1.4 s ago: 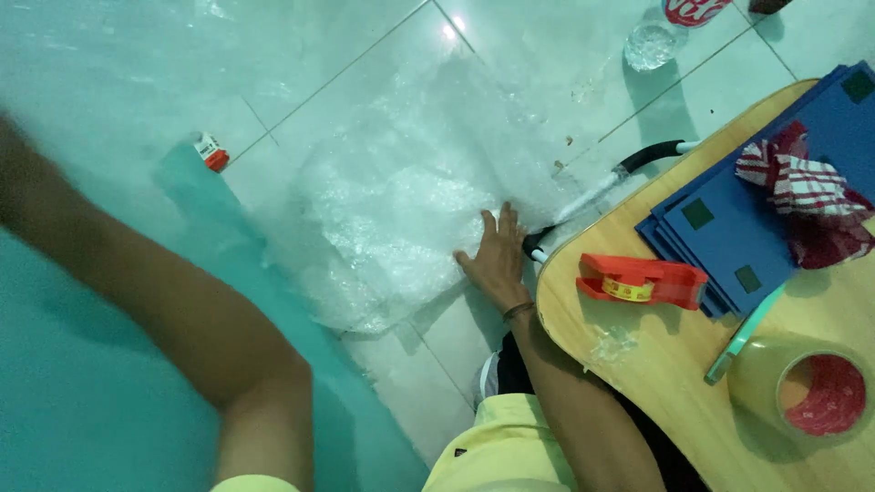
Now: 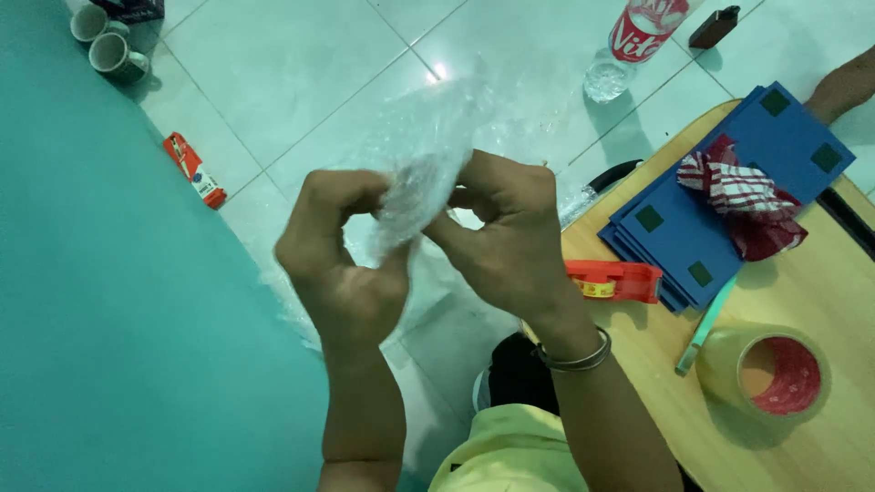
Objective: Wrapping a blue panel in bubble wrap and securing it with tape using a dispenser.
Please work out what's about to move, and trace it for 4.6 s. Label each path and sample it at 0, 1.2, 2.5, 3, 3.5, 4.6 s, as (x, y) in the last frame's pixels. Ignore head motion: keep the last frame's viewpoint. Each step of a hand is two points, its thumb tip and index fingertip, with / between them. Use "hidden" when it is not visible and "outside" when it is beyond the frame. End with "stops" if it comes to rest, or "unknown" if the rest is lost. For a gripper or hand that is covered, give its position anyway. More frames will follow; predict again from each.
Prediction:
clear bubble wrap sheet: (424, 171) (873, 161) outside outside outside outside
left hand: (416, 222)/(378, 191) (260, 261)/(234, 265) outside outside outside outside
right hand: (409, 210)/(409, 186) outside outside outside unknown

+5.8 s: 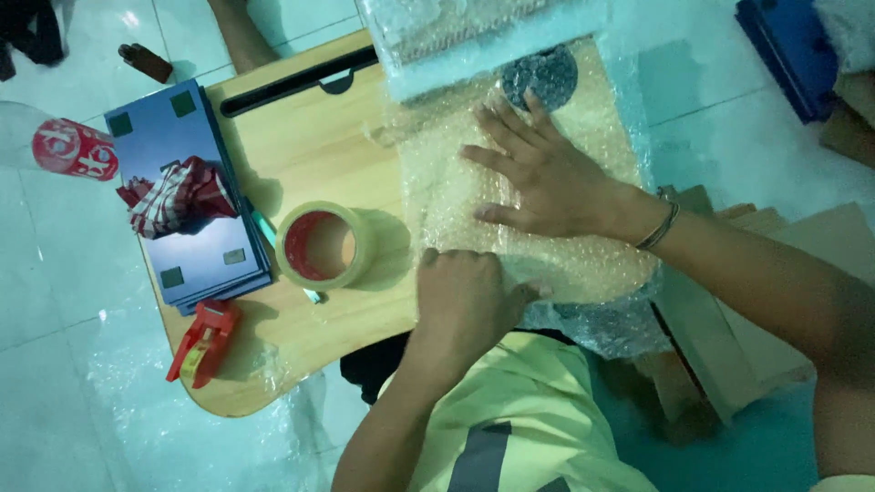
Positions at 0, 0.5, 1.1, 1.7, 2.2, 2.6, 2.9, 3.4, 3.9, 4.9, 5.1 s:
clear bubble wrap sheet: (526, 212) (527, 207) (514, 200) (515, 198) (534, 203) (532, 200) (529, 204) (533, 214) (534, 227) (547, 227) (546, 235)
left hand: (537, 283)/(479, 290) (520, 298)/(506, 305) (501, 296)/(498, 259) (489, 309)/(495, 288) (506, 354)/(499, 336) (497, 325)/(469, 294) (506, 332)/(490, 286) (502, 347)/(502, 339) (491, 323)/(485, 308) (499, 315)/(523, 311) (502, 302)/(525, 312)
right hand: (480, 218)/(468, 152) (475, 222)/(464, 154) (525, 257)/(501, 214) (521, 282)/(498, 215) (534, 256)/(514, 209) (519, 325)/(513, 309) (515, 331)/(507, 311) (526, 323)/(507, 318) (524, 316)/(521, 324) (548, 315)/(551, 335) (542, 315)/(538, 336)

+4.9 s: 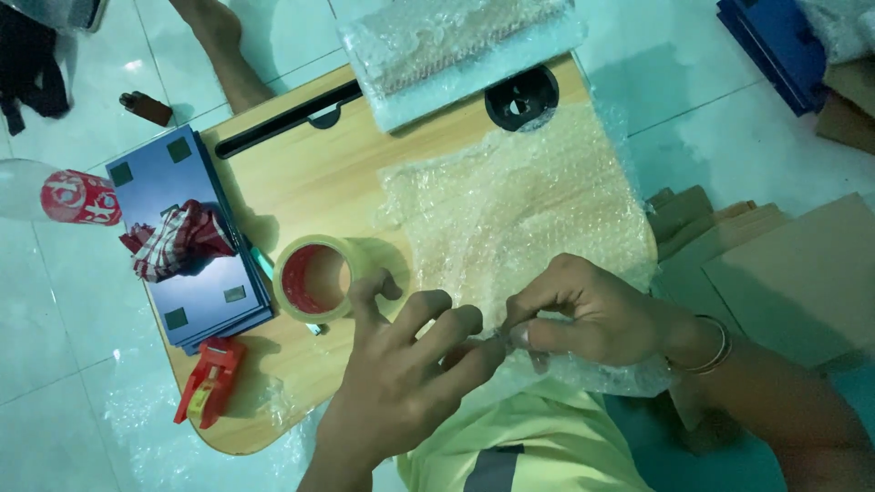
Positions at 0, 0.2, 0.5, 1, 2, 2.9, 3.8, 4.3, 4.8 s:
clear bubble wrap sheet: (520, 253) (519, 260) (522, 273) (527, 265) (526, 248) (538, 270) (523, 247) (526, 232) (519, 231)
left hand: (477, 343)/(498, 339) (479, 330)/(500, 340) (477, 343)/(503, 356) (468, 371)/(501, 370) (516, 364)/(528, 347) (477, 391)/(464, 407) (294, 425)/(264, 410) (283, 412)/(260, 389) (301, 403)/(281, 410)
right hand: (525, 341)/(530, 361) (520, 341)/(517, 362) (517, 343)/(516, 364) (515, 333)/(520, 355) (536, 311)/(526, 338) (538, 341)/(537, 360) (614, 305)/(584, 243) (610, 326)/(570, 264) (600, 326)/(565, 262)

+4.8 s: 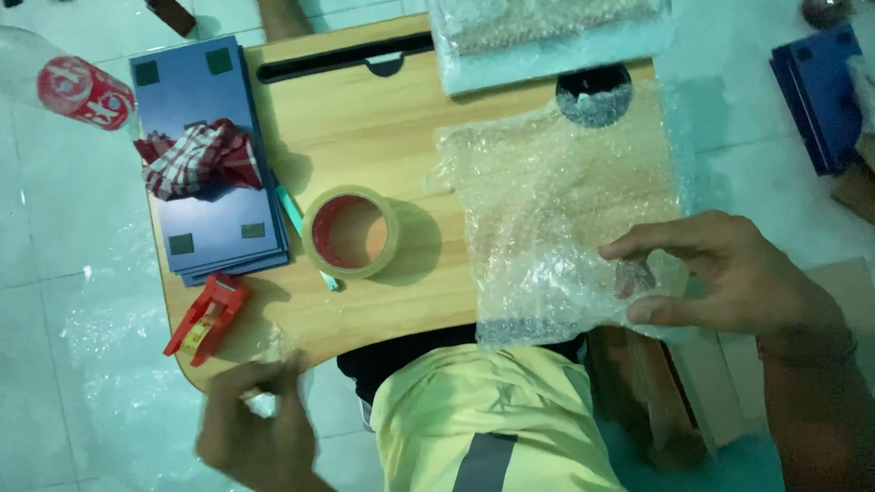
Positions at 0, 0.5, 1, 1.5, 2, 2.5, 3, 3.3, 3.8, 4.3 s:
clear bubble wrap sheet: (567, 219) (562, 220) (542, 215) (535, 219) (546, 222) (545, 229) (545, 226) (553, 223) (563, 230) (566, 231)
left hand: (303, 362)/(284, 366) (471, 339)/(440, 289) (417, 303)/(380, 273) (379, 298)/(343, 273) (621, 354)/(611, 303) (595, 333)/(585, 309) (609, 350)/(595, 315) (603, 335)/(592, 296) (589, 328)/(614, 312) (594, 320)/(606, 310)
right hand: (637, 326)/(610, 257) (637, 327)/(613, 259) (653, 371)/(624, 303) (628, 309)/(618, 301) (663, 299)/(659, 276) (645, 332)/(654, 252) (652, 326)/(648, 296) (635, 317)/(633, 302) (629, 331)/(620, 316) (612, 329)/(617, 312)

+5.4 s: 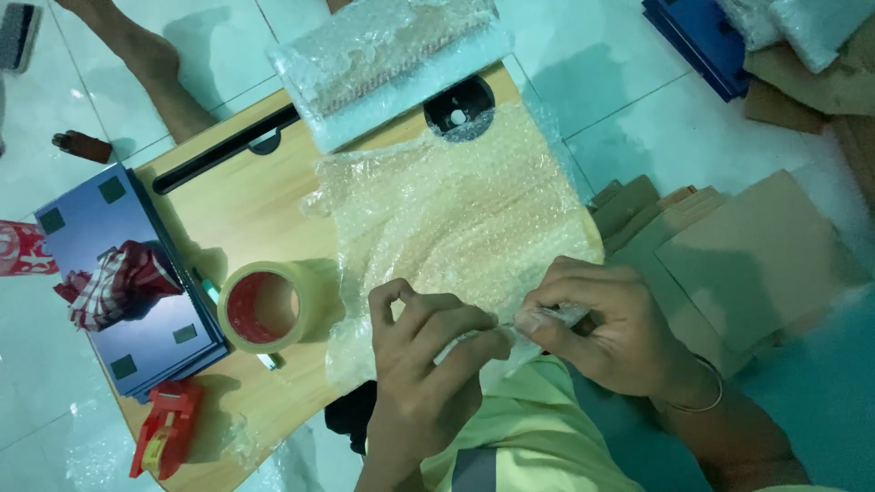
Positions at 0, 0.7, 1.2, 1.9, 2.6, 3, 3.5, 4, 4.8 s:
clear bubble wrap sheet: (451, 239) (458, 248) (462, 254) (449, 275) (468, 238) (473, 234) (456, 235) (472, 232) (471, 235)
red tape dispenser: (167, 428) (167, 428) (167, 428) (167, 428) (161, 410) (145, 418) stops
left hand: (491, 343)/(505, 342) (483, 345)/(489, 359) (494, 338)/(494, 302) (280, 340)/(258, 362) (238, 434)/(186, 449) (251, 440)/(235, 448) (430, 319)/(416, 272) (412, 316)/(410, 298) (379, 323)/(371, 311)
right hand: (526, 327)/(526, 323) (539, 314)/(533, 320) (533, 369)/(509, 283) (541, 325)/(537, 293) (541, 171)/(516, 147) (548, 234)/(542, 167) (591, 296)/(600, 262) (591, 296)/(586, 245) (601, 272)/(590, 234)

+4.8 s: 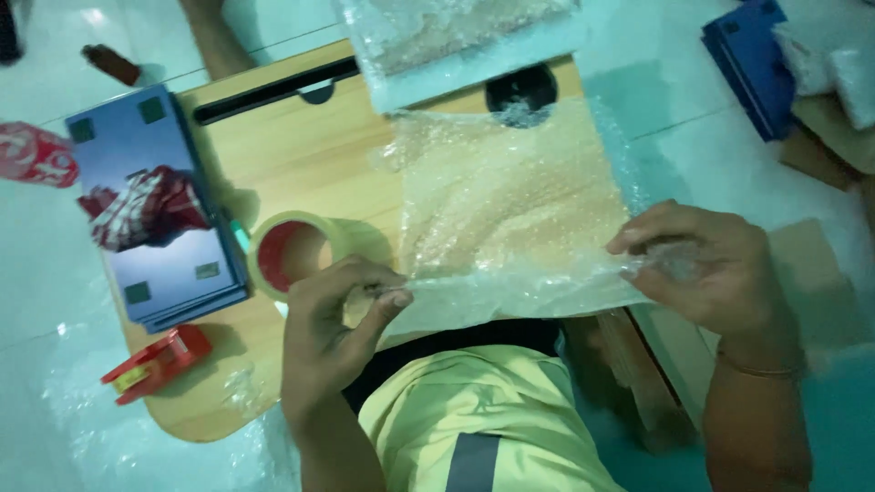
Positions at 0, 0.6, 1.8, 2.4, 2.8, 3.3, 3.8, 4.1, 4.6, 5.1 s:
clear bubble wrap sheet: (513, 225) (524, 262) (533, 212) (504, 152) (495, 167) (496, 167) (480, 182) (468, 186) (472, 189) (480, 189)
left hand: (409, 302)/(401, 288) (410, 443)/(416, 419) (406, 165)/(396, 150) (354, 137)/(364, 97) (377, 185)/(381, 162) (372, 188)/(375, 174) (381, 175)/(358, 178) (350, 176)/(341, 174) (390, 218)/(372, 206) (370, 188)/(367, 177)
right hand: (632, 282)/(630, 242) (761, 272)/(717, 222) (656, 59)/(682, 43) (576, 46)/(598, 1) (414, 191)/(397, 138) (409, 202)/(397, 142) (408, 137)/(365, 126) (374, 166)/(309, 116) (401, 180)/(378, 178) (398, 187)/(371, 168)

